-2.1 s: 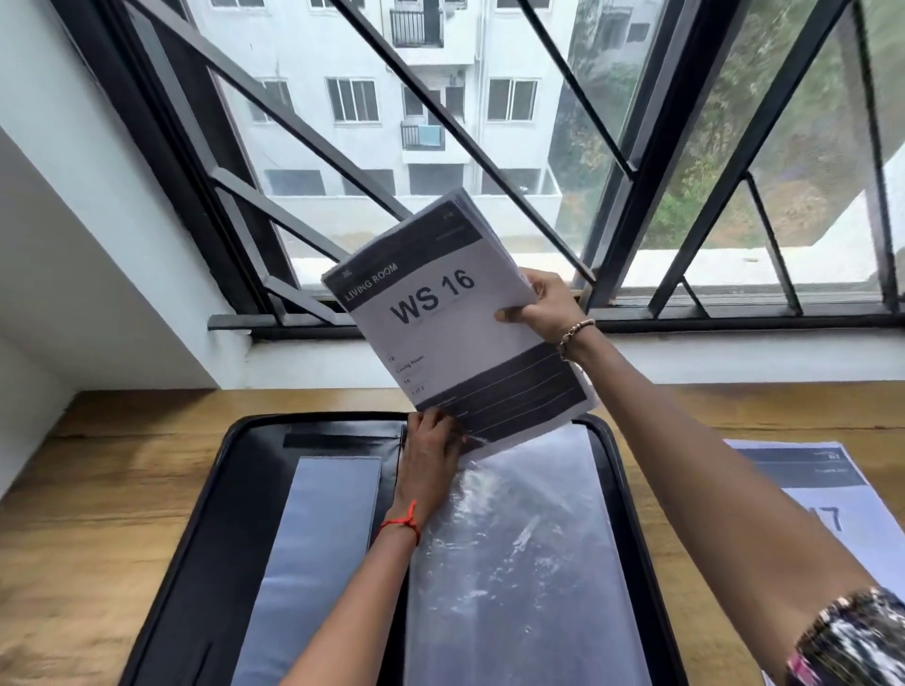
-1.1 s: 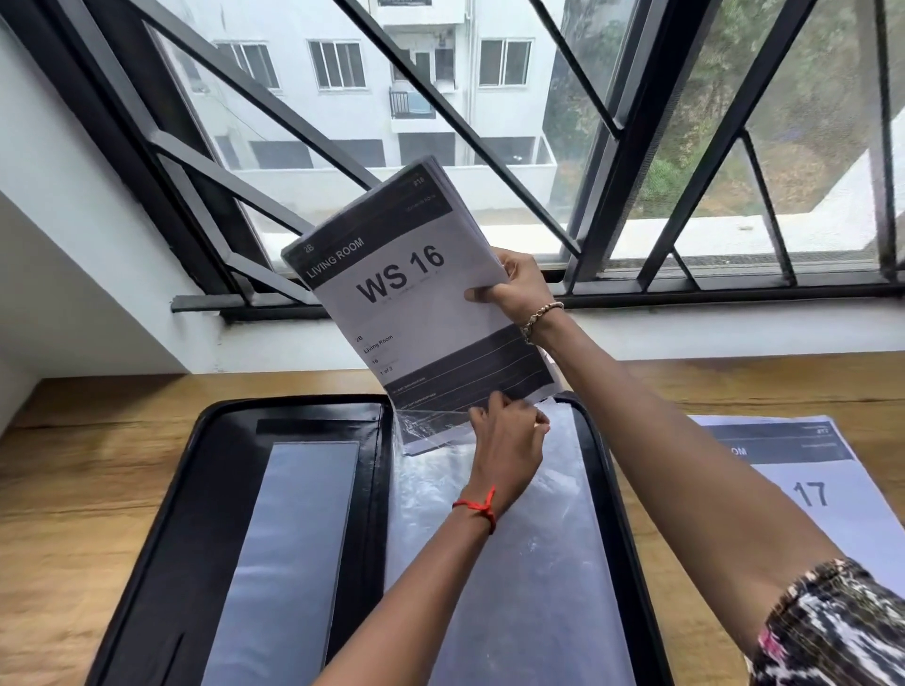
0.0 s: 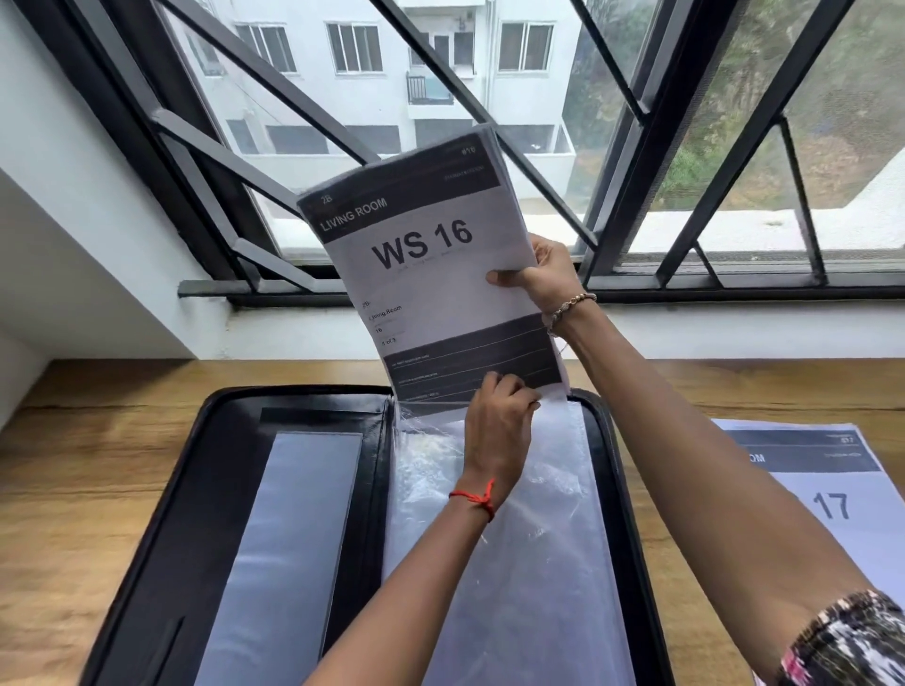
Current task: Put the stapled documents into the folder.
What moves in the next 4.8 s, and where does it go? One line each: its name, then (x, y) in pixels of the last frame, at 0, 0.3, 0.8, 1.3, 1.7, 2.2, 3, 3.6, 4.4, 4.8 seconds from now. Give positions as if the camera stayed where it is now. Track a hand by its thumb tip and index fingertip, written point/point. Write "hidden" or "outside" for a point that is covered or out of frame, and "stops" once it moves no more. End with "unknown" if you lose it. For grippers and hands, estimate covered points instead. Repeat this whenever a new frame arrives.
stapled document titled WS 16: (438, 276) (435, 286) (430, 295) (456, 304) (473, 327) (475, 339) (485, 409) (497, 456) (496, 522) (497, 567)
clear plastic sleeve: (502, 545) (500, 543) (504, 543) (504, 546) (504, 546) (507, 540) (499, 551) (502, 547) (501, 578) (501, 578)
left hand: (527, 410)/(530, 405) (528, 406)/(535, 402) (536, 405)/(545, 401) (541, 398)/(546, 398) (553, 405)/(558, 405) (548, 389)/(556, 392) (479, 424)/(482, 414) (485, 420)/(477, 390) (501, 505)/(463, 421) (498, 495)/(461, 423)
right hand: (487, 281)/(493, 258) (478, 284)/(480, 262) (470, 287)/(479, 273) (497, 303)/(508, 280) (514, 331)/(524, 306) (517, 340)/(524, 316) (549, 346)/(550, 335) (534, 355)/(542, 328) (475, 383)/(461, 384) (478, 421)/(464, 418)

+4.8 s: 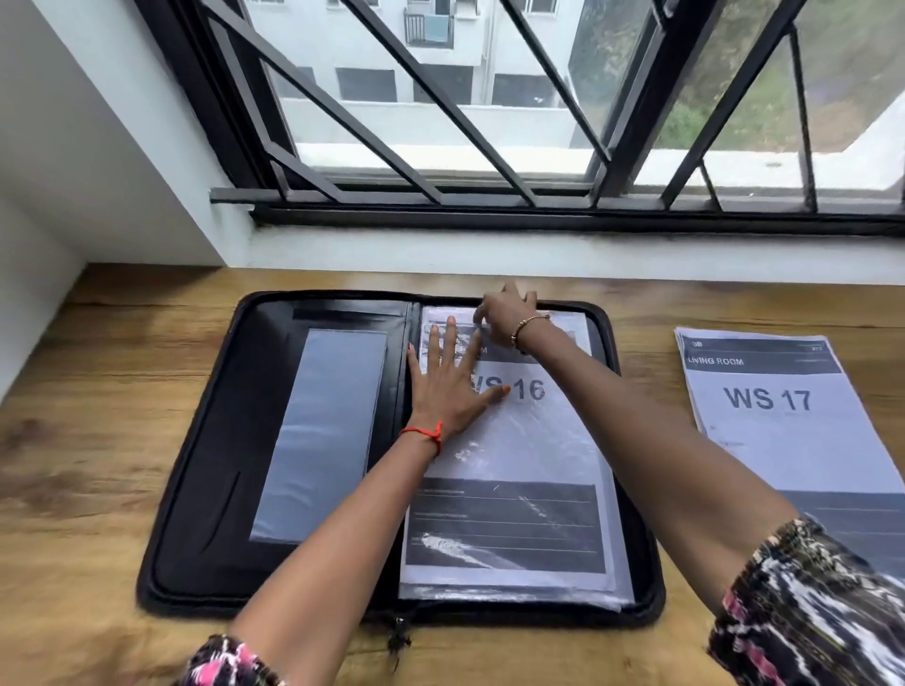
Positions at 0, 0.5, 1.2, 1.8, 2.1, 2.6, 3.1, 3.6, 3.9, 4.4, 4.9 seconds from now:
stapled document titled WS 16: (506, 446) (504, 450) (508, 449) (508, 449) (504, 444) (402, 441) (296, 467) (313, 439) stops
clear plastic sleeve: (512, 446) (512, 446) (512, 446) (514, 444) (508, 442) (402, 442) (295, 463) (314, 435) stops
left hand: (510, 383)/(478, 325) (491, 401)/(448, 345) (480, 436)/(451, 380) (575, 520)/(537, 462) (536, 465)/(523, 423) (386, 394)/(415, 374) (226, 475)/(246, 423) (301, 441)/(261, 394) (303, 435)/(264, 397) (515, 382)/(497, 354) (723, 420)/(702, 406)
right hand: (492, 325)/(479, 325) (486, 332)/(475, 316) (558, 413)/(585, 376) (579, 427)/(597, 429) (568, 417)/(583, 399) (380, 335)/(394, 325) (328, 371)/(359, 349) (338, 443)/(375, 377) (346, 444)/(374, 380) (548, 413)/(563, 389) (807, 433)/(812, 419)

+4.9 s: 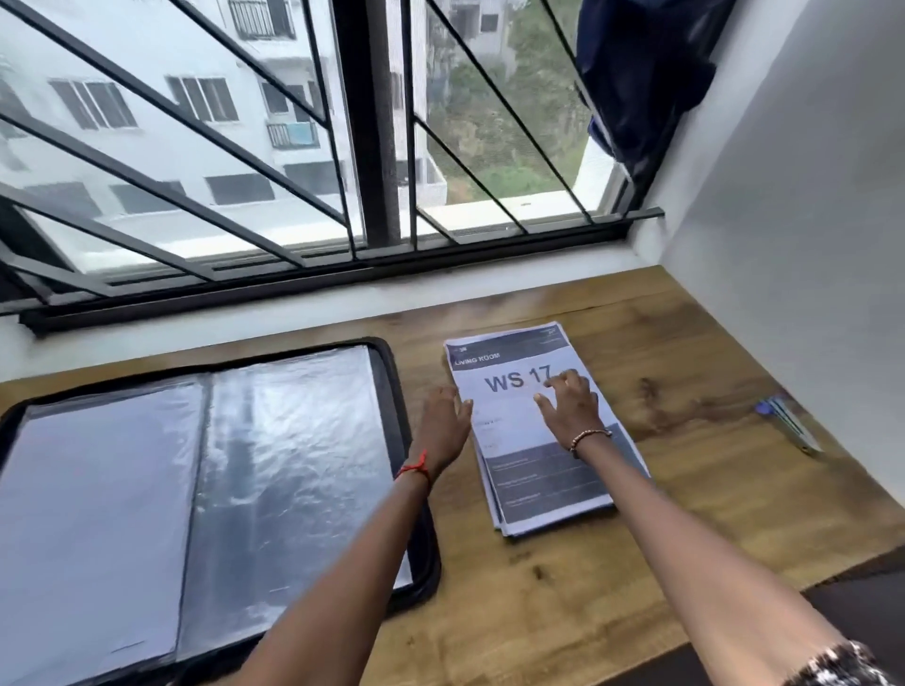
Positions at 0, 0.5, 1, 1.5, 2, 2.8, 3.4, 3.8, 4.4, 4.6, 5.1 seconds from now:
stapled document titled WS 17: (534, 421) (542, 424) (548, 421) (473, 404) (343, 412) (342, 361) (340, 339) (302, 278) (221, 258) (218, 252) (224, 278)
clear plastic sleeve: (290, 488) (290, 488) (290, 488) (290, 488) (290, 488) (290, 488) (299, 483) (299, 479) (296, 474) (294, 468) (289, 464)
left hand: (466, 401)/(458, 396) (486, 398)/(466, 383) (500, 412)/(502, 395) (409, 403)/(408, 374) (294, 443)/(292, 400) (221, 406)/(232, 386) (231, 382)/(231, 379) (229, 391)/(237, 381) (230, 391)/(232, 386) (229, 383)/(232, 378) (221, 379)/(231, 368)
right hand: (539, 395)/(547, 384) (569, 390)/(586, 380) (567, 386)/(588, 378) (501, 358)/(513, 350) (384, 383)/(396, 362) (381, 353)/(393, 327) (374, 334)/(387, 315) (342, 282)/(349, 254) (278, 239)/(266, 212) (276, 232)/(253, 203) (273, 259)/(252, 233)

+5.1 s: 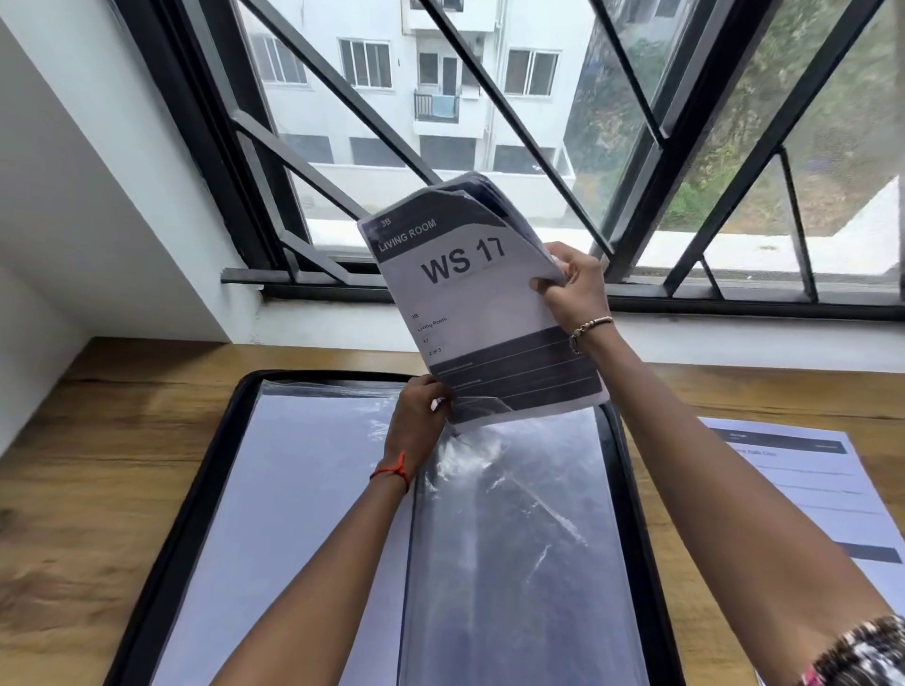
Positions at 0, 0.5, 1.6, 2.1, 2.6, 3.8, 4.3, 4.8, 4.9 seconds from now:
stapled document titled WS 17: (485, 301) (487, 296) (473, 292) (465, 288) (456, 292) (469, 294) (477, 301) (485, 309) (484, 309)
left hand: (440, 401)/(452, 391) (443, 396)/(453, 390) (501, 403)/(496, 402) (525, 423)/(534, 413) (565, 417)/(581, 418) (547, 395)/(563, 396) (556, 389)/(570, 398) (568, 395)/(577, 401) (571, 397)/(580, 401)
right hand: (537, 289)/(523, 255) (541, 284)/(531, 251) (524, 284)/(525, 258) (518, 283)/(518, 258) (511, 283)/(510, 260) (516, 290)/(522, 282) (526, 292)/(527, 283) (533, 304)/(535, 292) (533, 302)/(535, 290)

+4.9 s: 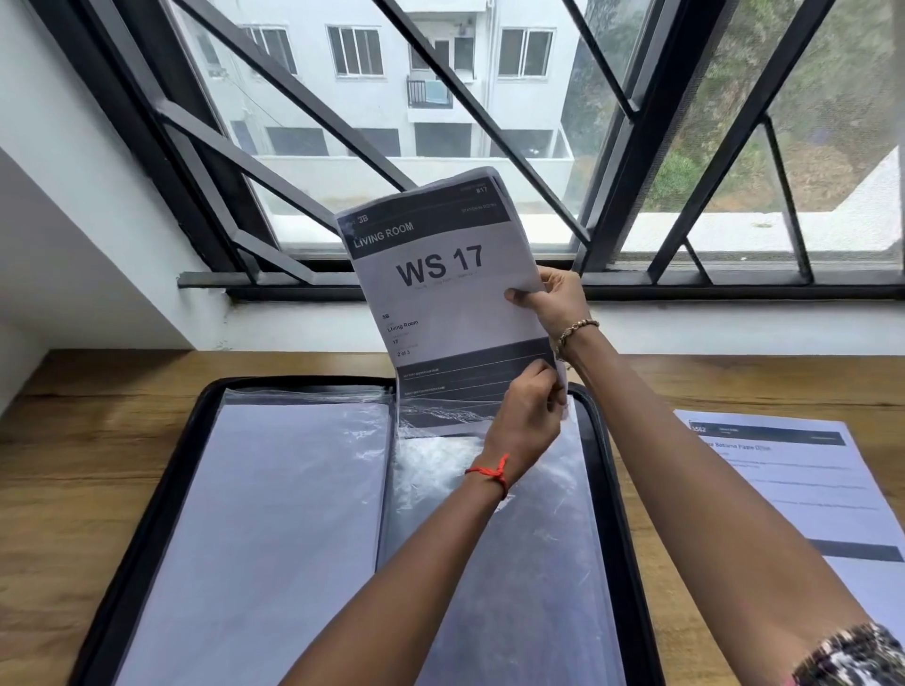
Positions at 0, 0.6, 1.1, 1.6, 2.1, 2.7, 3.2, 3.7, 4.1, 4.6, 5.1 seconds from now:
stapled document titled WS 17: (452, 306) (465, 353) (481, 404) (484, 444) (485, 461) (483, 518) (483, 567) (477, 578) (487, 579) stops
clear plastic sleeve: (498, 537) (498, 531) (490, 556) (490, 556) (490, 556) (490, 556) (490, 556) (490, 556) (490, 556) (490, 556) (494, 547)
left hand: (547, 397)/(556, 401) (539, 366)/(552, 372) (538, 429)/(523, 394) (525, 487)/(499, 417) (509, 492)/(484, 417) (492, 526)/(468, 440) (500, 534)/(471, 443) (461, 485)/(439, 430) (445, 535)/(416, 480) (485, 594)/(442, 507) (490, 612)/(453, 512)
right hand: (504, 296)/(506, 283) (523, 341)/(528, 331) (531, 339)/(531, 349) (549, 376)/(554, 371) (466, 356)/(466, 325) (464, 376)/(451, 377) (467, 412)/(448, 410) (454, 425)/(451, 391) (480, 514)/(514, 465) (568, 557)/(601, 514) (577, 569)/(592, 564)

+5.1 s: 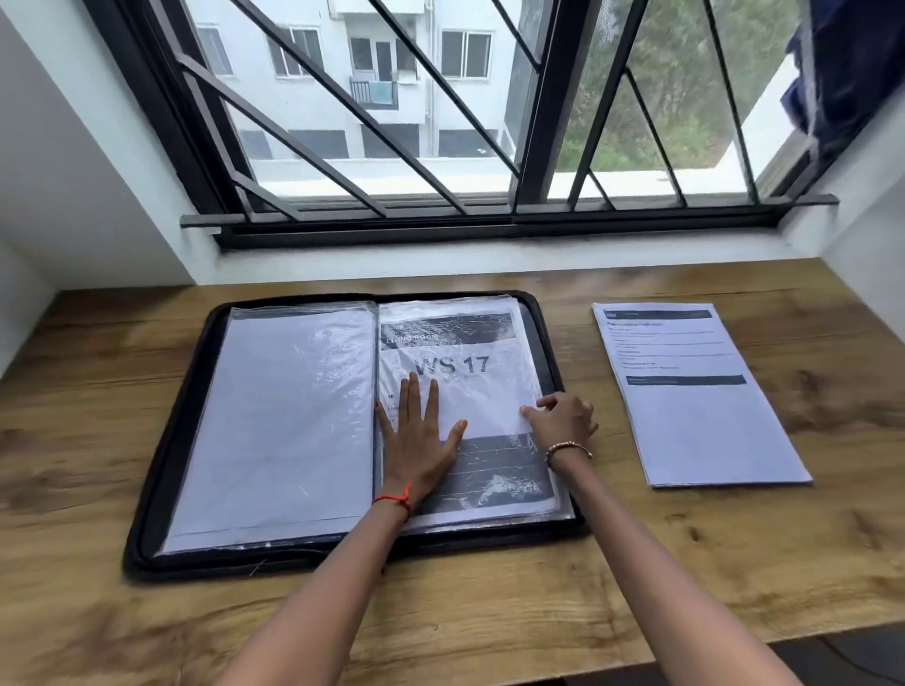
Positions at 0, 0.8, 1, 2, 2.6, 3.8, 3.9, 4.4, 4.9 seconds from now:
stapled document titled WS 17: (461, 410) (329, 394) (284, 414) (290, 421) stops
stapled white form with two dark bars: (690, 386) (690, 386) (690, 386) (690, 386) (690, 386) (668, 400) (668, 400) (645, 381) (536, 354)
clear plastic sleeve: (464, 403) (332, 390) (287, 408) (291, 418) stops
left hand: (463, 421)/(431, 373) (255, 329)/(286, 319) (164, 323)/(218, 317) (272, 423)/(242, 380) (311, 396)/(273, 370) (627, 378)/(620, 368) (628, 378)/(631, 367) (630, 368)/(610, 329) (488, 354)/(476, 306)
right hand: (525, 404)/(536, 404) (263, 321)/(277, 296) (197, 353)/(217, 330) (300, 432)/(351, 364) (384, 423)/(398, 365) (716, 369)/(737, 372) (717, 371)/(734, 375) (694, 357)/(702, 369) (580, 336)/(583, 320)

